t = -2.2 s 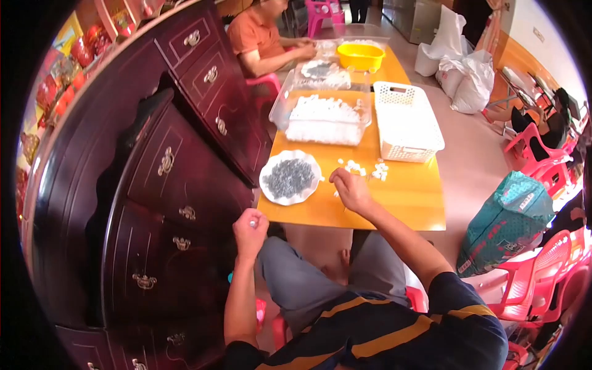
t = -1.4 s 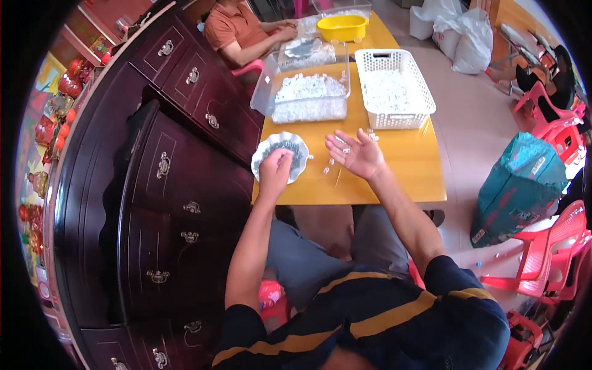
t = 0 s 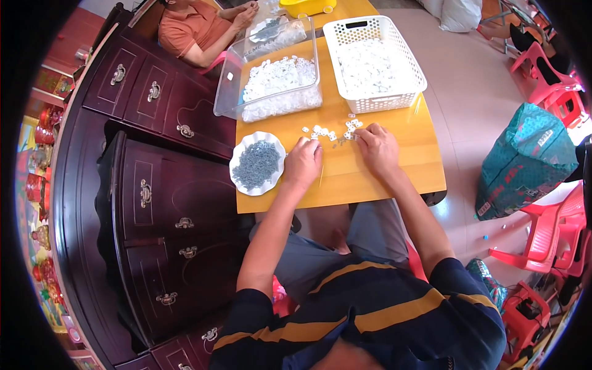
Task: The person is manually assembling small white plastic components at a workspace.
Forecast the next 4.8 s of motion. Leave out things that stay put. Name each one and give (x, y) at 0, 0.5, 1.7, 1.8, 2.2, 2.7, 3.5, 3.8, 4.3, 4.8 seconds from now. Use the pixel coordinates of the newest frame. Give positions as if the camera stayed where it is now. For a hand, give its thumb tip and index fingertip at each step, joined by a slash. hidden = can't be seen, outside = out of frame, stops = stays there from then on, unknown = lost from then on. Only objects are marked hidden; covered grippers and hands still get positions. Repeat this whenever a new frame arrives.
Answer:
handful of small white plastic parts: hidden hidden hidden hidden (294, 62) (269, 43) (360, 148) (381, 150) (374, 152) (356, 164)
left hand: (319, 150)/(317, 149) (313, 145)/(310, 139) (295, 88)/(285, 65) (299, 89)/(295, 65) (296, 75)/(297, 66) (271, 48)/(268, 51) (358, 125)/(360, 133) (387, 140)/(379, 138) (378, 148)/(375, 142) (354, 149)/(362, 138)
right hand: (361, 139)/(359, 134) (361, 155)/(362, 152) (357, 160)/(360, 157) (357, 160)/(361, 157) (357, 161)/(360, 159) (359, 159)/(362, 157) (396, 159)/(394, 155) (403, 152)/(402, 145) (383, 152)/(388, 137) (386, 152)/(390, 137)

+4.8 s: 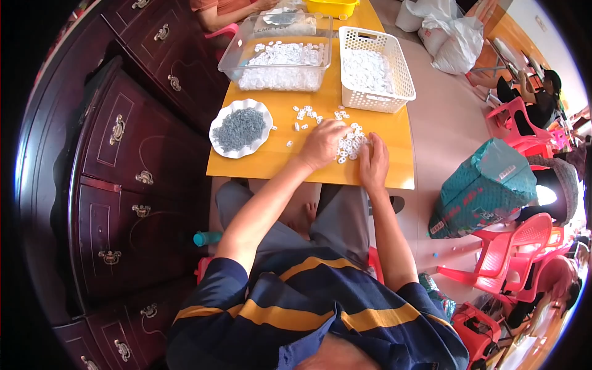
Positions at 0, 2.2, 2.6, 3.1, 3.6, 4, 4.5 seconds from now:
left hand: (339, 135)/(349, 127) (315, 137)/(311, 139) (313, 139)/(309, 141) (316, 145)/(312, 146) (319, 165)/(316, 164) (314, 174)/(311, 171) (311, 174)/(310, 170)
right hand: (366, 146)/(372, 135) (532, 279)/(555, 249) (511, 271)/(533, 234) (362, 146)/(356, 146) (330, 161)/(324, 170) (324, 168)/(321, 174) (319, 168)/(315, 175)

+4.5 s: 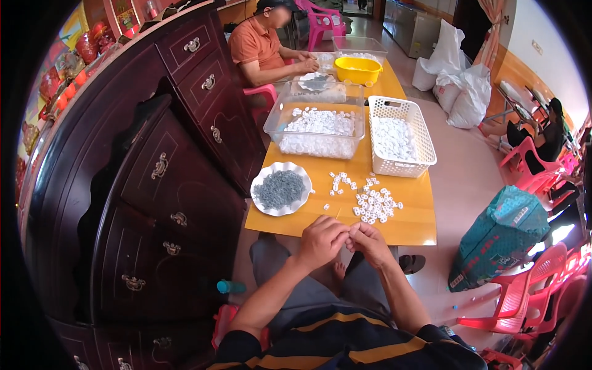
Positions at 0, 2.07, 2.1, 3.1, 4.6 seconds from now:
left hand: (346, 234)/(347, 231) (329, 250)/(326, 251) (329, 251)/(326, 252) (318, 254)/(316, 256) (323, 254)/(325, 251)
right hand: (353, 229)/(348, 235) (336, 247)/(333, 255) (336, 247)/(333, 256) (323, 254)/(322, 259) (330, 251)/(328, 259)

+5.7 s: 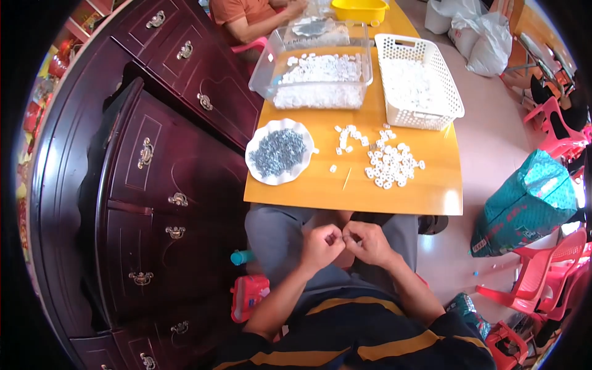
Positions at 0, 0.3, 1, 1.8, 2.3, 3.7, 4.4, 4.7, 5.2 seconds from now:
right hand: (348, 240)/(349, 237) (345, 240)/(348, 238) (350, 233)/(351, 234) (346, 231)/(345, 236) (346, 229)/(346, 238) (345, 225)/(343, 232) (346, 225)/(344, 231) (346, 227)/(343, 236) (344, 229)/(342, 231)

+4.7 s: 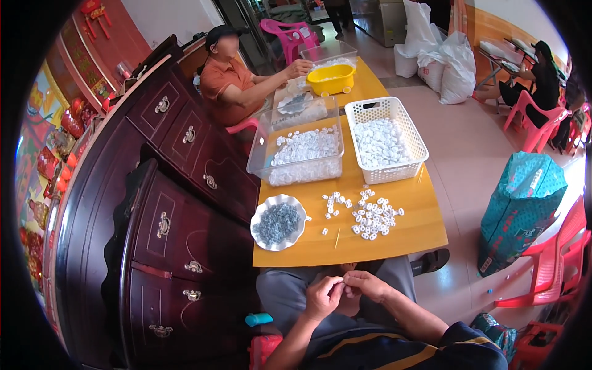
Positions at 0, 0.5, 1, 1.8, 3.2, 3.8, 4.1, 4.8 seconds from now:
left hand: (341, 282)/(340, 279) (338, 280)/(337, 280) (338, 280)/(337, 281) (337, 285)/(337, 284) (339, 279)/(336, 280) (342, 282)/(340, 282) (337, 287)/(336, 288) (328, 283)/(329, 288)

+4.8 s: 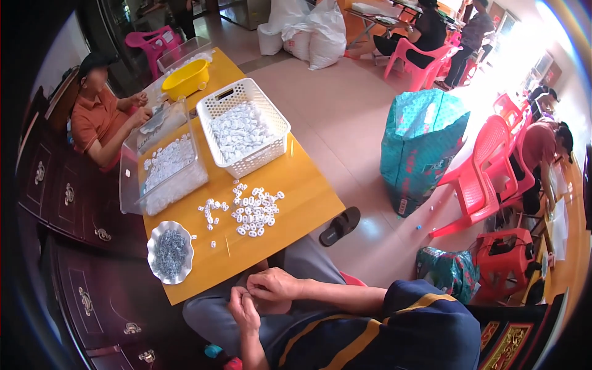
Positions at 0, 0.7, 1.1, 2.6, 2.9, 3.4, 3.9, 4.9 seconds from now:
right hand: (252, 291)/(257, 289) (251, 291)/(255, 290) (253, 283)/(255, 288) (260, 281)/(258, 283) stops

